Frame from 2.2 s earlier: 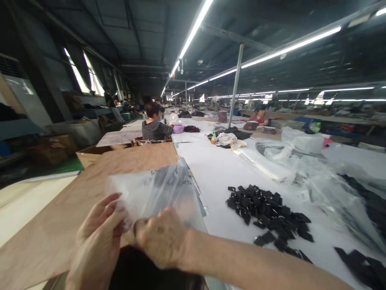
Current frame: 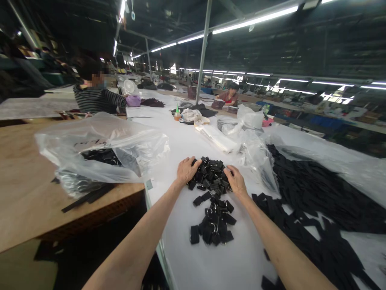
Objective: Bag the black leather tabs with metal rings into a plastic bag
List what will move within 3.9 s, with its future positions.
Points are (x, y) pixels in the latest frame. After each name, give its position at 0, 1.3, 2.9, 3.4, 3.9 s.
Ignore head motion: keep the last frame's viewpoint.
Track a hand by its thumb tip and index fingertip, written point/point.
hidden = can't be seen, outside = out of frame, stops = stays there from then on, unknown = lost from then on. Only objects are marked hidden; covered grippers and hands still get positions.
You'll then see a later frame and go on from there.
clear plastic bag with black lettering: (104, 149) (104, 149) (94, 150) (87, 152) (77, 152)
bunch of black ringed tabs: (210, 174) (230, 170) hidden hidden hidden
left hand: (201, 159)/(198, 158) (226, 157)/(224, 155) (83, 123)/(79, 121) (71, 128)/(68, 120) (99, 138)/(91, 143)
right hand: (226, 168)/(226, 166) (230, 158)/(227, 160) (158, 145)/(156, 128) unknown

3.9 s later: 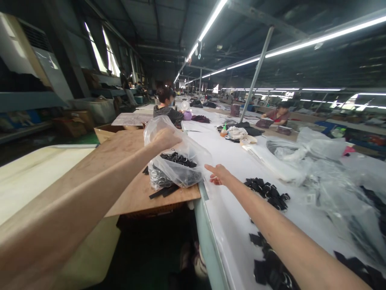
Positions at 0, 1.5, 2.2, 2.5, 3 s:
clear plastic bag with black lettering: (176, 155) (185, 146) stops
bunch of black ringed tabs: (273, 264) (273, 264) (274, 230) (277, 234) (275, 242)
left hand: (185, 146)/(179, 149) outside/(258, 238) (269, 249)/(259, 208) (285, 257)/(263, 209) (270, 214)/(269, 208)
right hand: (207, 166)/(211, 170) (310, 263)/(306, 236) (286, 247)/(290, 220) (284, 233)/(283, 216) (282, 215)/(270, 213)

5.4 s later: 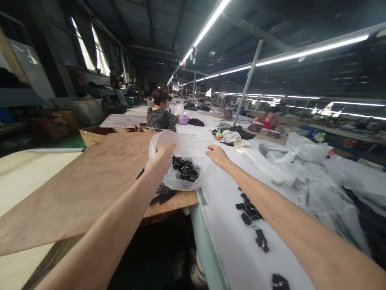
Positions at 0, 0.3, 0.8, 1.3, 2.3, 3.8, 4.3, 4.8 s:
bunch of black ringed tabs: (250, 208) (250, 208) (250, 208) (254, 201) (262, 234) (257, 187) (187, 172) hidden
right hand: (206, 153)/(206, 149) (255, 172)/(252, 175) (278, 193)/(276, 190) unknown

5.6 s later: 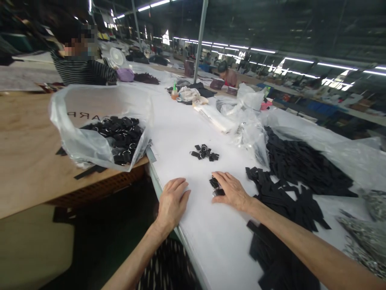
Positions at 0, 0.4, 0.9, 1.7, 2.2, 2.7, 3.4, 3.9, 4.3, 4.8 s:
few black ringed tabs: (216, 187) (214, 182) (217, 189) (221, 210) (207, 189) (207, 181) (198, 193) (115, 135) hidden hidden
small bunch of black ringed tabs: (204, 153) (204, 153) (204, 153) (204, 153) (204, 153) (204, 153) (204, 153) (204, 153) (204, 153) (196, 151)
left hand: (187, 190)/(189, 185) (188, 190)/(189, 185) (188, 190)/(191, 185) (221, 205)/(224, 212) (197, 189)/(198, 186) (199, 181)/(198, 173) (197, 192)/(204, 182) (125, 138)/(134, 130) (165, 179)/(173, 176) (188, 188)/(195, 187)
right hand: (211, 203)/(211, 175) (215, 185)/(218, 185) (222, 186)/(220, 191) (225, 201)/(222, 213) (225, 195)/(222, 179) (215, 189)/(213, 185) (198, 176)/(197, 183) (130, 114)/(136, 126) (203, 138)/(203, 139) (192, 156)/(194, 144)

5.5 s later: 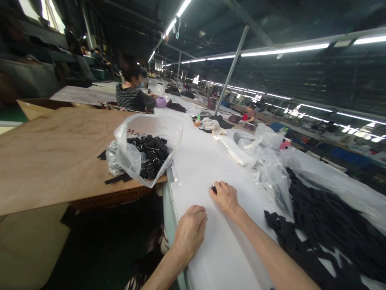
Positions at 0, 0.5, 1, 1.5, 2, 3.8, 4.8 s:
clear plastic bag with black lettering: (148, 149) (148, 149) (148, 149) (148, 149) (148, 149) (118, 138) (158, 146)
small bunch of black ringed tabs: (215, 189) (232, 177) (161, 147) hidden hidden hidden hidden
couple of black ringed tabs: hidden (226, 201) (226, 201) (226, 201) (232, 197) (193, 160) hidden
left hand: (204, 216)/(211, 221) (202, 217)/(210, 224) (203, 224)/(210, 231) (178, 217)/(183, 217) (155, 182)/(152, 186) (111, 142)/(116, 153) (139, 147)/(121, 119)
right hand: (213, 189)/(213, 190) (231, 166)/(230, 174) (168, 126)/(165, 132) (218, 177)/(218, 176) (233, 195)/(233, 185) (192, 148)/(191, 152) (171, 156)/(173, 163)

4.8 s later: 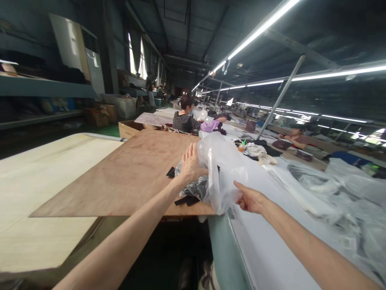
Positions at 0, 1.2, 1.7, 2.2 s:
clear plastic bag with black lettering: (220, 171) (212, 151) (213, 156) (211, 139)
left hand: (207, 171)/(196, 145) (203, 163)/(199, 147) (204, 158)/(201, 144) (196, 126)/(196, 128)
right hand: (232, 184)/(234, 192) (245, 128)/(244, 133) (220, 156)/(222, 148) (227, 132)/(225, 133)

